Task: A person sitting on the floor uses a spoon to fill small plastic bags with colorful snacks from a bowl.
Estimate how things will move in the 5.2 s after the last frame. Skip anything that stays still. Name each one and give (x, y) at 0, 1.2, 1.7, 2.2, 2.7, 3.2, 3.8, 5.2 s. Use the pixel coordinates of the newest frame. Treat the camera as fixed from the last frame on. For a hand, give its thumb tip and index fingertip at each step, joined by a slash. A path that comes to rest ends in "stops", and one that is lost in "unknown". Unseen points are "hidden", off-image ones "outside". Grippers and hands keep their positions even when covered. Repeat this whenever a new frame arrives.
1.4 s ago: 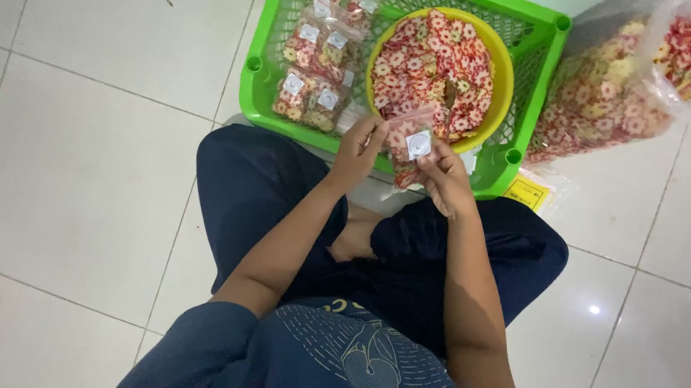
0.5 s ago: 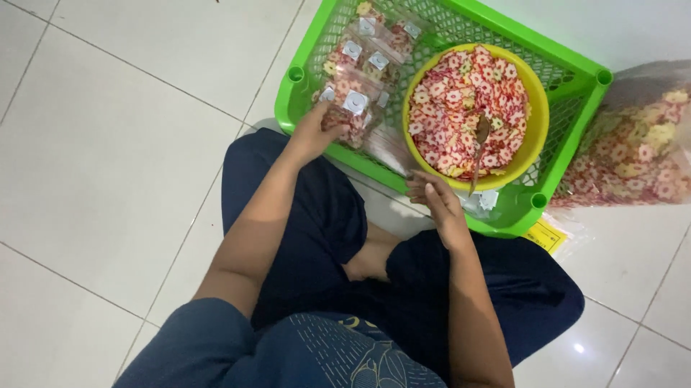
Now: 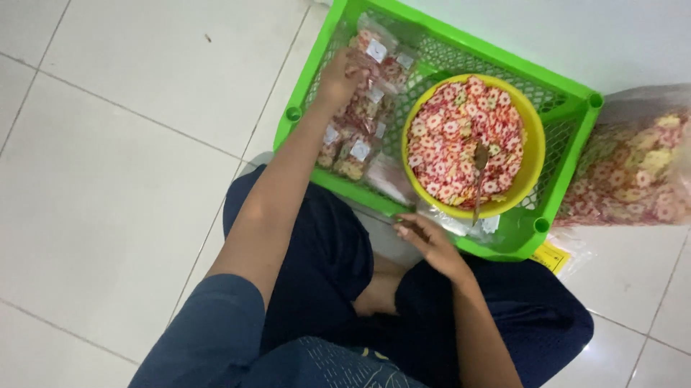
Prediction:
filled snack bag with white label: (369, 54) (359, 66) stops
small clear zip bag: hidden (449, 226) (462, 208) (408, 200) (419, 214) (420, 214) (417, 219) (412, 209)
left hand: (367, 71)/(358, 54) (430, 225)/(426, 220) (430, 236)/(426, 212) (399, 204)/(390, 188) (414, 210)/(424, 204) (409, 213)/(425, 193) (431, 239)/(428, 202) (432, 229)/(422, 188)
right hand: (402, 231)/(394, 218) (469, 215)/(465, 216) (464, 207)/(464, 207) (420, 229)/(439, 207) (431, 211)/(431, 201) (428, 214)/(428, 206) (430, 212)/(434, 205) (513, 193)/(498, 187)

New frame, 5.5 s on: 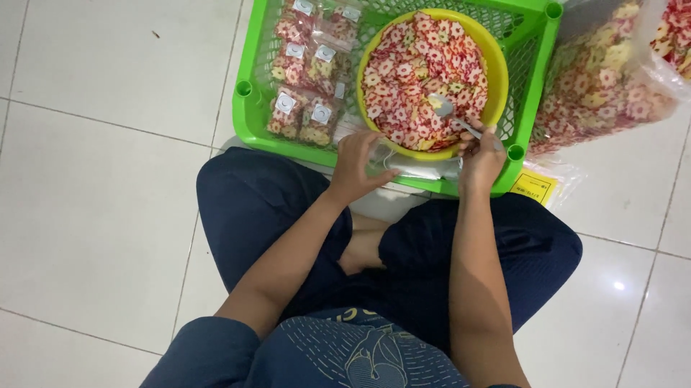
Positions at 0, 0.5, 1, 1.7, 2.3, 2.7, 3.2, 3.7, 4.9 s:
metal spoon: (461, 122) (453, 129) (438, 137) (463, 129) (464, 131) (423, 150) (472, 130) (459, 127) (482, 141)
left hand: (400, 173)/(383, 135) (399, 166)/(376, 132) (397, 162)/(371, 131) (401, 167)/(379, 132) (399, 169)/(377, 131) (398, 167)/(374, 132) (399, 168)/(375, 134) (400, 168)/(380, 139) (395, 159)/(369, 132)
right hand: (496, 127)/(474, 121) (501, 140)/(472, 131) (479, 149)/(453, 144) (493, 128)/(468, 126) (518, 138)/(480, 132) (465, 148)/(433, 149) (512, 138)/(482, 133) (495, 131)/(469, 125) (522, 139)/(490, 144)

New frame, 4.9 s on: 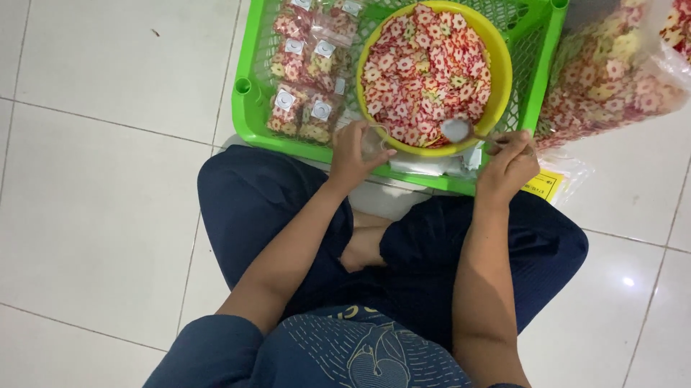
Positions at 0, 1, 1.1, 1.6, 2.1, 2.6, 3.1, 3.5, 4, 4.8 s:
metal spoon: (484, 137) (457, 119) (459, 115) (446, 124) (473, 136) (463, 134) (456, 131) (460, 137) (480, 133) (439, 142)
right hand: (525, 134)/(492, 139) (491, 123)/(466, 121) (499, 124)/(472, 116) (493, 135)/(462, 123) (510, 139)/(478, 137) (500, 126)/(468, 136) (498, 128)/(464, 128) (506, 123)/(464, 132) (537, 129)/(492, 129) (506, 144)/(455, 146)

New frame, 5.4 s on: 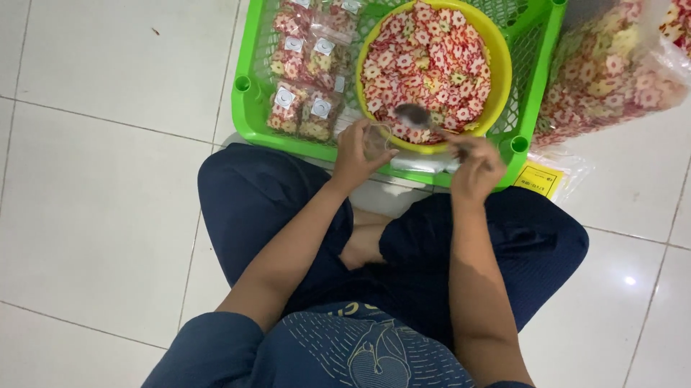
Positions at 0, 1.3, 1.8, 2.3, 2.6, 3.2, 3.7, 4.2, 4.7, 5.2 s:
small clear zip bag: (376, 142) (381, 148) (381, 147) (380, 147) (380, 147) (367, 131) (378, 143) (375, 145) (380, 144) (381, 148)
metal spoon: (443, 133) (463, 132) (467, 128) (430, 142) (481, 126) (419, 136) (425, 125) (419, 145) (442, 126) (452, 126)
left hand: (398, 154)/(371, 123) (402, 162)/(380, 128) (403, 161)/(382, 130) (402, 160)/(379, 129) (405, 161)/(381, 128) (392, 135)/(369, 109) (400, 151)/(379, 115) (401, 152)/(381, 115) (404, 155)/(382, 117) (404, 158)/(383, 115)
right hand: (477, 155)/(449, 142) (515, 122)/(476, 127) (521, 124)/(478, 125) (468, 139)/(441, 143) (529, 124)/(490, 128) (429, 129)/(422, 138) (463, 120)/(437, 127) (446, 150)/(428, 150) (469, 119)/(447, 127) (498, 125)/(465, 126)

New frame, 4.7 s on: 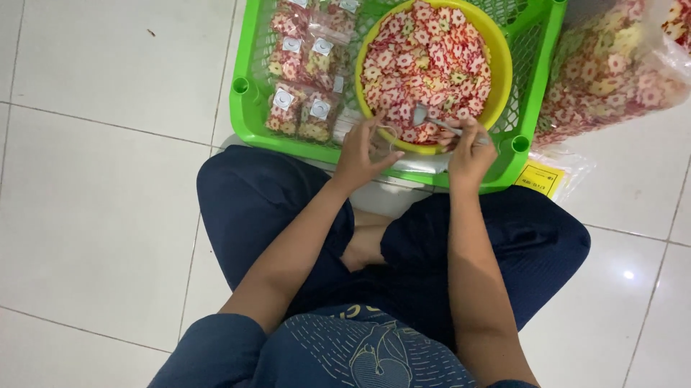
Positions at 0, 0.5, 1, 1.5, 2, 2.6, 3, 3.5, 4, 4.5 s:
metal spoon: (444, 125) (454, 125) (436, 143) (466, 128) (440, 127) (454, 122) (443, 135) (473, 135) (460, 129) (453, 125)
left hand: (405, 155)/(383, 116) (406, 158)/(384, 114) (405, 158)/(385, 116) (406, 163)/(387, 118) (409, 164)/(386, 117) (405, 162)/(380, 126) (405, 160)/(380, 121) (406, 169)/(384, 130) (409, 169)/(388, 131) (404, 165)/(384, 126)
right hand: (471, 118)/(449, 126) (500, 124)/(467, 125) (480, 139)/(446, 144) (513, 132)/(476, 131) (477, 119)/(446, 124) (495, 122)/(463, 121) (492, 135)/(453, 139) (518, 120)/(482, 132) (495, 115)/(468, 125) (499, 119)/(463, 122)

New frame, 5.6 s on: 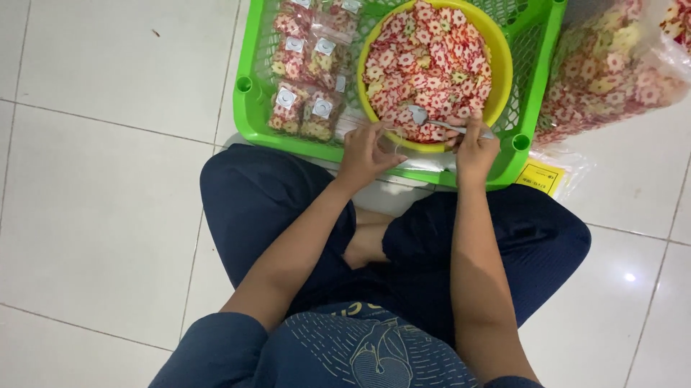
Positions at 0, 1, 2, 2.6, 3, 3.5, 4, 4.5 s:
small clear zip bag: (388, 145) (386, 145) (377, 144) (379, 142) (410, 132) (406, 117) (407, 138) (397, 156)
metal spoon: (445, 125) (446, 127) (452, 111) (437, 130) (441, 107) stops
left hand: (407, 163)/(385, 125) (405, 161)/(385, 126) (401, 150)/(376, 133) (406, 144)/(375, 119) (425, 148)/(398, 114) (382, 128)/(383, 125) (377, 137)/(378, 144) (403, 184)/(388, 142)
right hand: (477, 112)/(452, 124) (487, 114)/(453, 122) (467, 118)/(455, 119) (419, 146)/(430, 135) (395, 165)/(408, 147) (417, 146)/(425, 127) (429, 136)/(437, 128) (380, 171)/(378, 166)

